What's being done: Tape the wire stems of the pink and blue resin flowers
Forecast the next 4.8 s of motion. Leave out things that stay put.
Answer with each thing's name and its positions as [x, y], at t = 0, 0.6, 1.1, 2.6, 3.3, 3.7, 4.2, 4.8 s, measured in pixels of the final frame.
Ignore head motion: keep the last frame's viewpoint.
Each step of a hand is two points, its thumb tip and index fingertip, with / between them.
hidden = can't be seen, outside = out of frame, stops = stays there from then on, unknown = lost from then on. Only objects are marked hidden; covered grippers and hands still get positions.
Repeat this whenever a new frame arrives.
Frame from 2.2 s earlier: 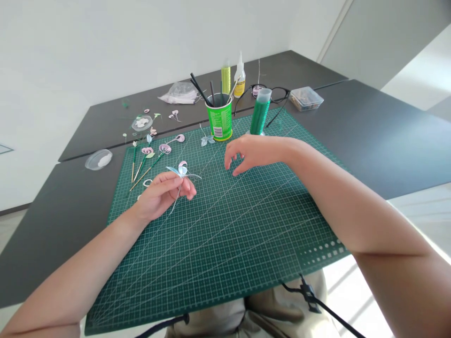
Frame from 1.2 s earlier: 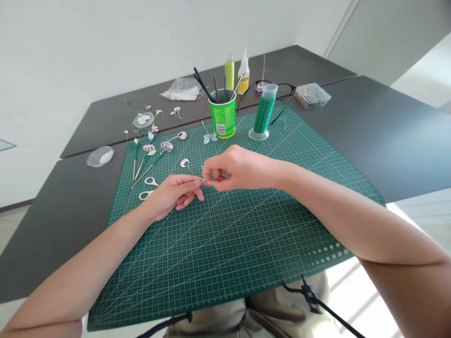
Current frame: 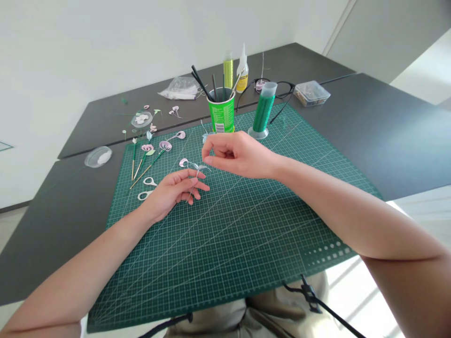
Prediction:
pale blue flower on wire stem: [199, 168] [186, 161] [225, 111] [214, 135] [207, 142] [206, 138] stops
blue leaf sprig on wire stem: [205, 136] [205, 136] [205, 136] [197, 133] [188, 136] [191, 136] [196, 136] [197, 135]
left hand: [204, 180]/[204, 179] [199, 171]/[203, 178] [196, 165]/[200, 166] [202, 143]/[203, 146] [200, 147]/[199, 147] [206, 150]/[208, 156] [210, 150]/[210, 166] [206, 148]/[210, 159]
right hand: [204, 163]/[210, 166] [191, 174]/[195, 173] [216, 121]/[217, 126] [200, 147]/[208, 149] [195, 152]/[203, 154] [197, 148]/[206, 152] [198, 151]/[202, 157] [200, 147]/[206, 153]

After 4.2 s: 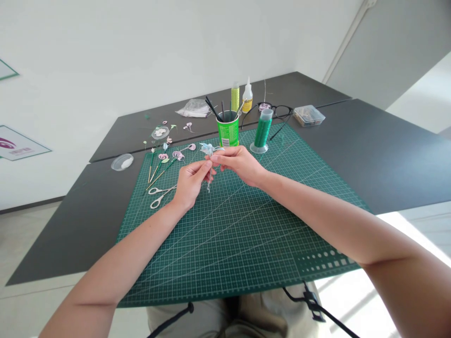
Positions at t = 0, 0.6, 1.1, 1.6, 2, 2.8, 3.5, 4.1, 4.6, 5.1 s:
pale blue flower on wire stem: [214, 150] [216, 150] [222, 140] [207, 159] [205, 163] [194, 182] [226, 123] [230, 117] [234, 116] [212, 147]
blue leaf sprig on wire stem: [206, 148] [207, 148] [195, 145] hidden hidden [192, 154] stops
black stick: [213, 109] [213, 109] [213, 109] [213, 109] [213, 109] [213, 109] [213, 109] [212, 105] [179, 129] [201, 190]
left hand: [216, 159]/[215, 173] [213, 157]/[216, 167] [196, 155]/[200, 157] [211, 170]/[206, 138] [214, 166]/[195, 133] [217, 165]/[225, 157] [202, 129]/[199, 121] [217, 99]/[212, 118] [186, 92]/[199, 104] [209, 161]/[218, 171]
right hand: [207, 160]/[209, 164] [208, 157]/[213, 162] [215, 148]/[221, 151] [210, 166]/[208, 166] [203, 171]/[204, 166] [200, 184]/[199, 184] [222, 134]/[225, 137] [224, 129]/[230, 132] [224, 130]/[229, 134] [206, 156]/[211, 162]

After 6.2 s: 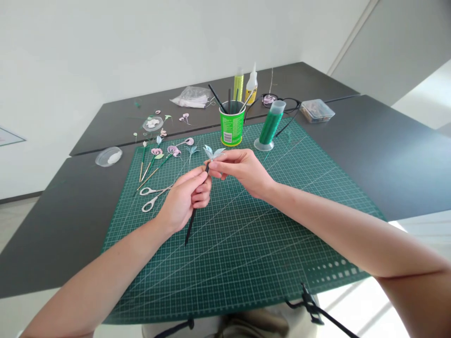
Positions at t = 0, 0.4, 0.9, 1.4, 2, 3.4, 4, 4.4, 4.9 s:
pale blue flower on wire stem: [213, 154] [211, 154] [211, 158] [211, 156] [211, 155] [212, 154] [205, 150] stops
black stick: [197, 204] [194, 205] [193, 204] [193, 197] [204, 172] [203, 171] [193, 166] stops
left hand: [214, 171]/[215, 178] [214, 169]/[206, 177] [212, 171]/[210, 175] [213, 168]/[216, 170] [210, 165]/[214, 178] [209, 168]/[218, 171] [201, 161]/[210, 167] stops
right hand: [205, 165]/[213, 173] [207, 164]/[210, 158] [213, 161]/[216, 159] [215, 158]/[217, 161] [216, 159]/[218, 164] [217, 159]/[219, 166] [227, 144]/[228, 151] [221, 182]/[226, 182] [223, 173]/[225, 174]

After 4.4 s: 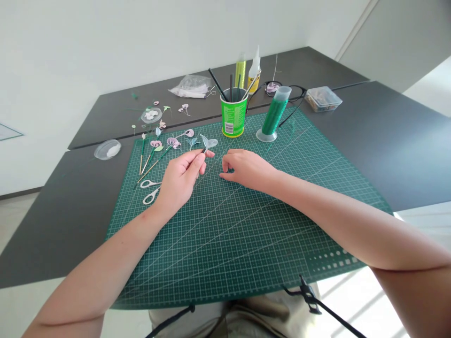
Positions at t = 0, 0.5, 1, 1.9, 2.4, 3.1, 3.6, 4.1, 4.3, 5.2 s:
pale blue flower on wire stem: [209, 143] [206, 142] [209, 145] [210, 146] [207, 145] [207, 145] [203, 144] [206, 149] [207, 151] [207, 153]
left hand: [205, 155]/[214, 160] [204, 153]/[212, 160] [207, 155]/[215, 161] [207, 156]/[213, 164] [205, 154]/[211, 157] [203, 154]/[210, 155] [199, 153]/[208, 155] [200, 157]/[207, 162] [201, 159]/[205, 170] [202, 160]/[210, 168]
right hand: [222, 174]/[227, 174] [224, 164]/[226, 165] [223, 170]/[223, 177] [223, 171]/[221, 174] [221, 168]/[219, 173] [213, 170]/[213, 167] [213, 165]/[211, 168] [221, 163]/[221, 167] [222, 167]/[218, 170] [214, 171]/[214, 171]

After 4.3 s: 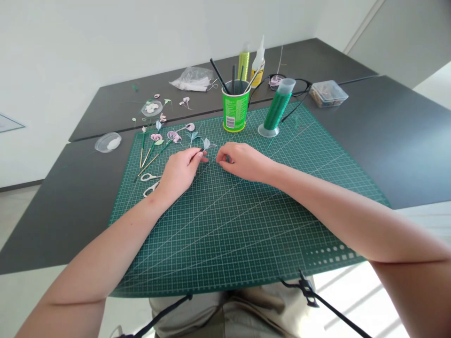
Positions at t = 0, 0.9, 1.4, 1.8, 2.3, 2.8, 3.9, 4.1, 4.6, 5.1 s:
pale blue flower on wire stem: [207, 145] [208, 146] [206, 144] [219, 160] [223, 158] [226, 155] [223, 151] [219, 147] [221, 146] [241, 179]
black stick: [196, 155] [196, 157] [195, 155] [207, 168] [211, 169] hidden [202, 170] [190, 182] [192, 182] [220, 185]
left hand: [201, 153]/[205, 164] [203, 154]/[210, 162] [202, 153]/[210, 159] [215, 163]/[223, 171] [220, 167]/[220, 183] [218, 164]/[218, 180] [216, 159]/[218, 168] [212, 155]/[211, 165] [216, 160]/[212, 169] [231, 185]/[222, 199]
right hand: [222, 161]/[218, 165] [215, 165]/[214, 165] [214, 159]/[215, 163] [215, 150]/[216, 155] [215, 156]/[218, 161] [215, 159]/[217, 163] [219, 122]/[212, 132] [215, 123]/[209, 159] [222, 158]/[224, 160] [224, 163]/[218, 163]

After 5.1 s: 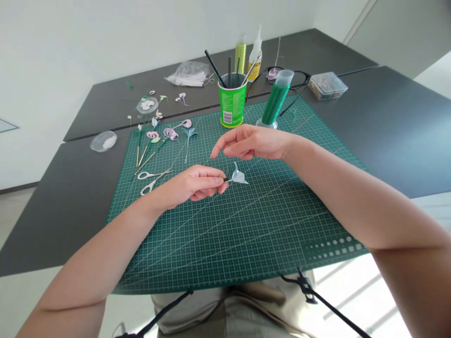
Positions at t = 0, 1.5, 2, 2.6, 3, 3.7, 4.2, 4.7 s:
pale blue flower on wire stem: [238, 176] [203, 129] [218, 156] [198, 129] [221, 160] [200, 130] [222, 162] [229, 165]
black stick: [217, 182] [183, 177] [205, 161] [189, 142] [207, 164] [191, 141] [210, 166] [209, 171]
left hand: [228, 182]/[220, 195] [199, 143]/[196, 154] [209, 162]/[205, 175] [190, 143]/[191, 154] [209, 164]/[203, 178] [191, 142]/[192, 155] [212, 166]/[206, 180] [214, 170]/[212, 184]
right hand: [220, 159]/[215, 160] [216, 145]/[213, 133] [212, 148]/[218, 151] [219, 157]/[223, 160] [218, 138]/[224, 142] [216, 153]/[219, 158] [211, 141]/[218, 148] [214, 144]/[219, 150]

